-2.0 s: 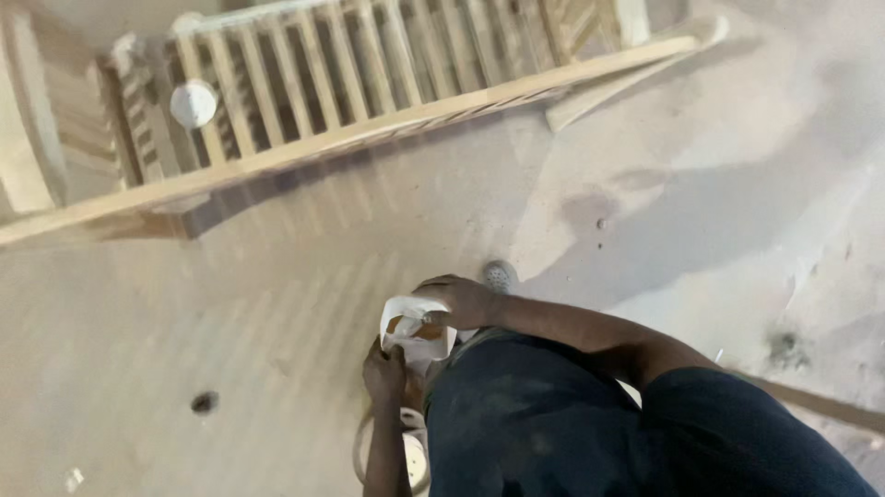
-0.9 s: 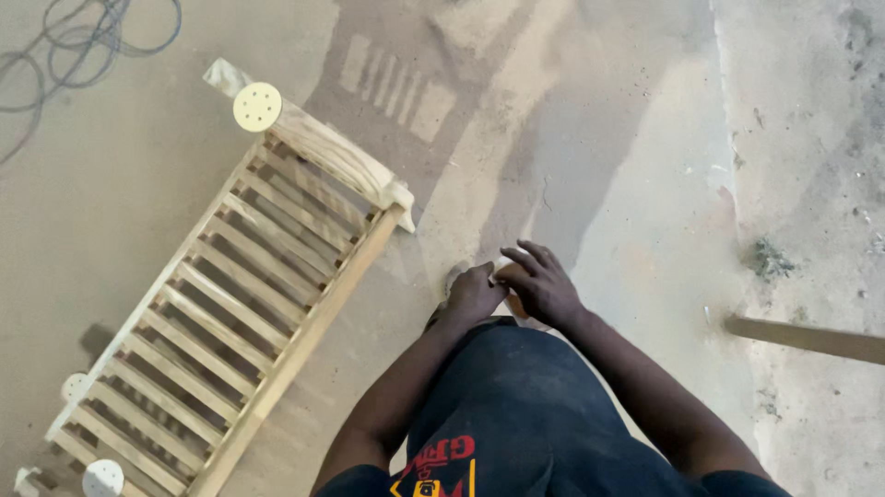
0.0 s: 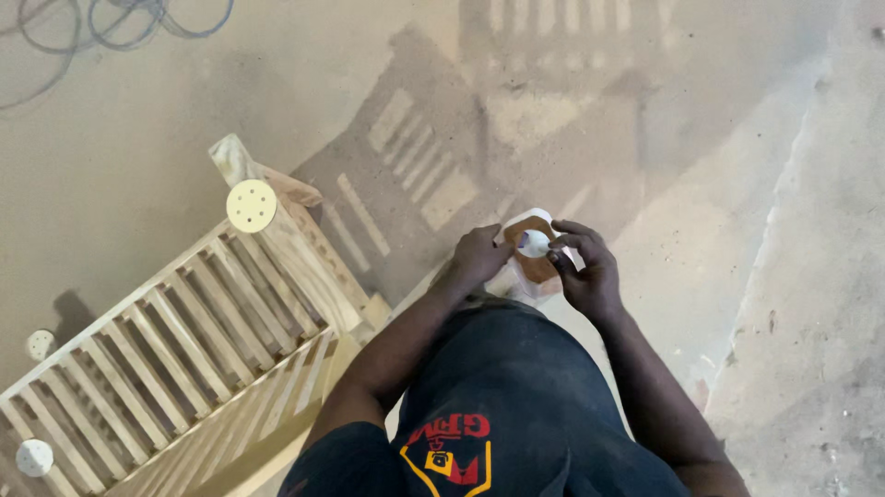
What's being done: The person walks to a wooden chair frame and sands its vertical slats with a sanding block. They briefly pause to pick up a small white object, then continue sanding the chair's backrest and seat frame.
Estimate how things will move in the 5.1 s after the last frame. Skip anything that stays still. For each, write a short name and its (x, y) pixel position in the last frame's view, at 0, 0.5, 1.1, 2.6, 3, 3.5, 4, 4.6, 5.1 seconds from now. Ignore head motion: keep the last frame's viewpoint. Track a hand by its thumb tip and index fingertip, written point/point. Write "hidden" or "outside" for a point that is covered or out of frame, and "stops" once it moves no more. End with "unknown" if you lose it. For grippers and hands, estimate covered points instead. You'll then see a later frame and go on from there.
white plastic tub of brown powder: (532, 248) (484, 74) outside outside outside stops
small white glue bottle: (534, 244) (597, 39) outside outside outside outside hidden hidden outside
left hand: (514, 243)/(504, 237) (459, 80)/(459, 87) outside outside outside outside unknown
right hand: (550, 254)/(555, 247) (618, 39)/(621, 31) outside outside outside outside outside outside outside

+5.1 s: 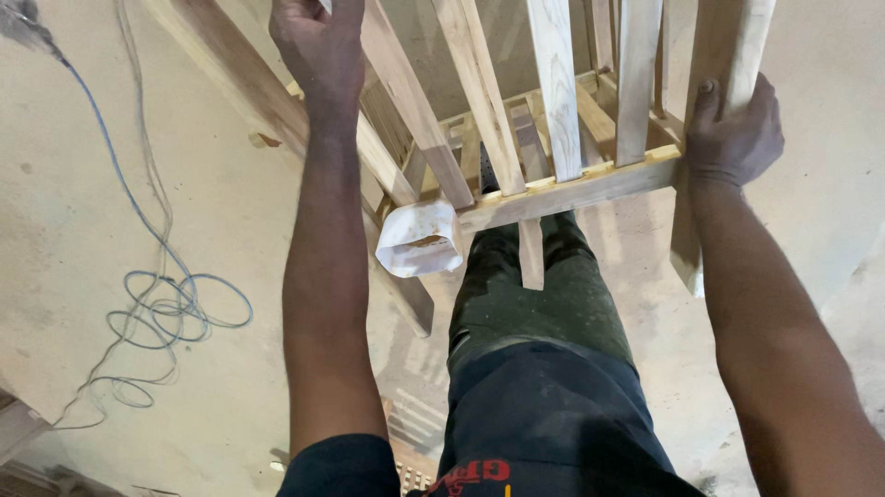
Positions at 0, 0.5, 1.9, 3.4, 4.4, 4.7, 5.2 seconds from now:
small white glue bottle: (326, 6) (491, 175) hidden (434, 168) (422, 348) (420, 422) (369, 426)
left hand: outside (480, 194)/(479, 161) (571, 324)/(591, 325) (445, 184)/(432, 157) (437, 354)/(421, 338) (415, 412)/(408, 411) (362, 416)/(359, 416)
right hand: (706, 70)/(755, 52) (696, 57)/(766, 27) (580, 319)/(570, 296) (684, 92)/(732, 79) (591, 167)/(661, 122) (429, 283)/(445, 235) (380, 277)/(422, 259)

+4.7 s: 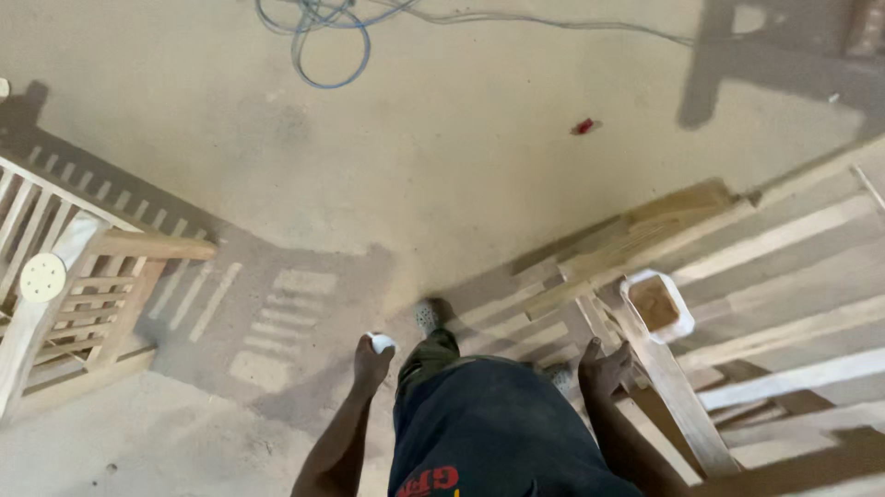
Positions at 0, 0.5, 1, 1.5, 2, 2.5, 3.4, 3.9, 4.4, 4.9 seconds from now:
small white glue bottle: (380, 342) (339, 280) (341, 148) (352, 38) outside outside outside outside outside outside
left hand: (398, 335)/(385, 325) (356, 271)/(345, 265) (355, 145)/(345, 137) (370, 36)/(362, 36) outside outside outside outside outside outside
right hand: (594, 331)/(636, 336) (552, 279)/(563, 311) (541, 199)/(554, 215) outside outside/(532, 3) outside outside outside outside outside

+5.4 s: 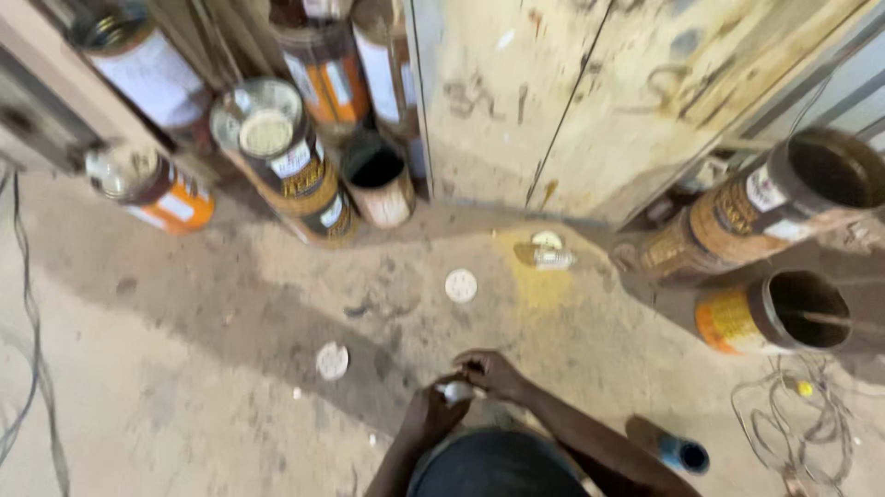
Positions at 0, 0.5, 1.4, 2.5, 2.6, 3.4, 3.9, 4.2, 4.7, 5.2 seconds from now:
small white glue bottle: (455, 392) (388, 319) (436, 291) (293, 453) (282, 430) (228, 335) (206, 313) (169, 298) (121, 329) outside
worn sandpaper disc: (265, 133) (265, 133) (265, 133) (265, 133) (265, 133) (265, 134) (273, 137) (288, 123) (156, 178) outside
left hand: (468, 401)/(459, 376) (416, 316)/(415, 298) (441, 304)/(439, 286) (305, 430)/(290, 435) (295, 412)/(283, 415) (239, 318)/(226, 328) (211, 295)/(199, 304) (173, 283)/(162, 289) (125, 313)/(117, 321) outside
right hand: (461, 370)/(455, 364) (405, 313)/(392, 301) (453, 268)/(443, 264) (352, 291)/(348, 285) (347, 285)/(344, 280) (300, 157)/(303, 144) (309, 170)/(308, 136) (309, 138)/(326, 130) (244, 81)/(252, 62) (56, 236)/(54, 242)

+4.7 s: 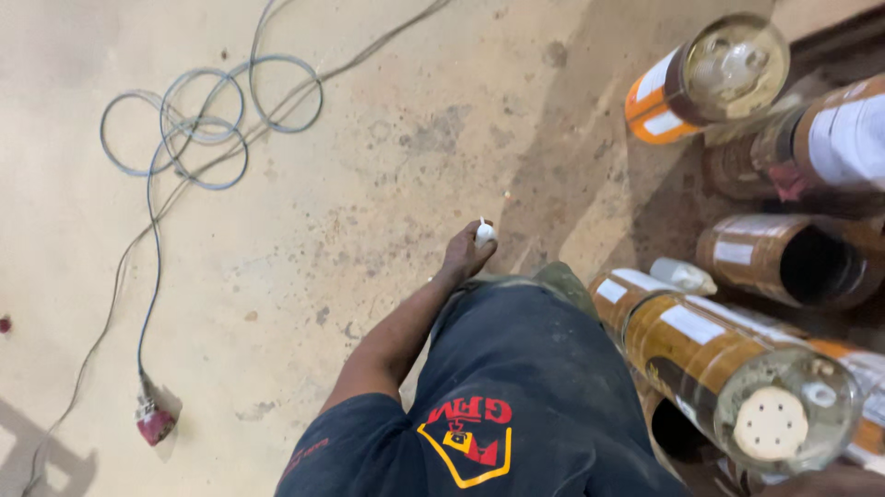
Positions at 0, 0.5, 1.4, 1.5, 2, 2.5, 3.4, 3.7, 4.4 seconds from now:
small white glue bottle: (484, 233) (516, 110) outside outside outside outside outside outside outside
worn sandpaper disc: (692, 297) (593, 116) outside outside outside outside outside outside outside
left hand: (501, 239)/(495, 219) (531, 119)/(531, 100) outside outside outside outside outside outside outside
right hand: (877, 430)/outside (614, 140)/(607, 126) outside outside outside outside outside outside outside

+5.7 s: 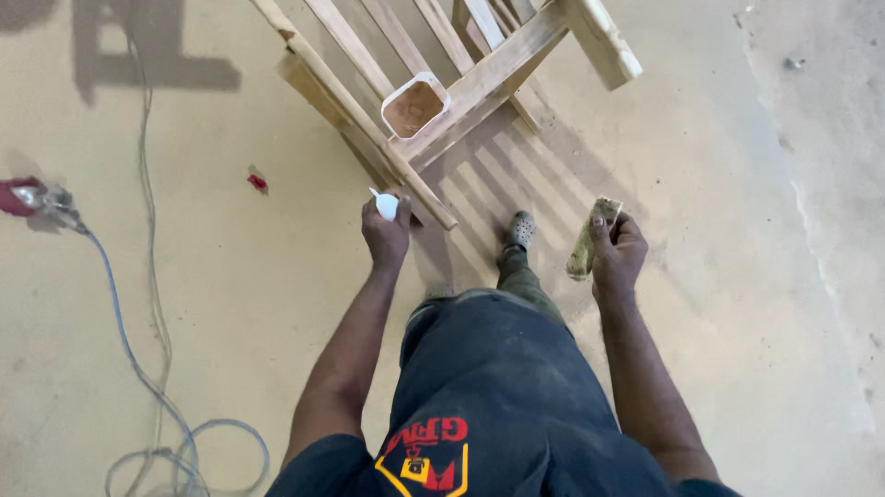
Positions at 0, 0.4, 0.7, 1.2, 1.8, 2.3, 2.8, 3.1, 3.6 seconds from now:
small white glue bottle: (386, 206) (363, 124) (308, 47) (287, 14) (294, 24) (292, 25) stops
worn sandpaper disc: (593, 237) (569, 86) outside outside outside outside outside outside outside
left hand: (409, 193)/(392, 189) (375, 90)/(350, 93) outside/(279, 17) outside outside outside outside stops
right hand: (597, 219)/(601, 213) (557, 57)/(559, 54) outside outside outside outside outside outside outside

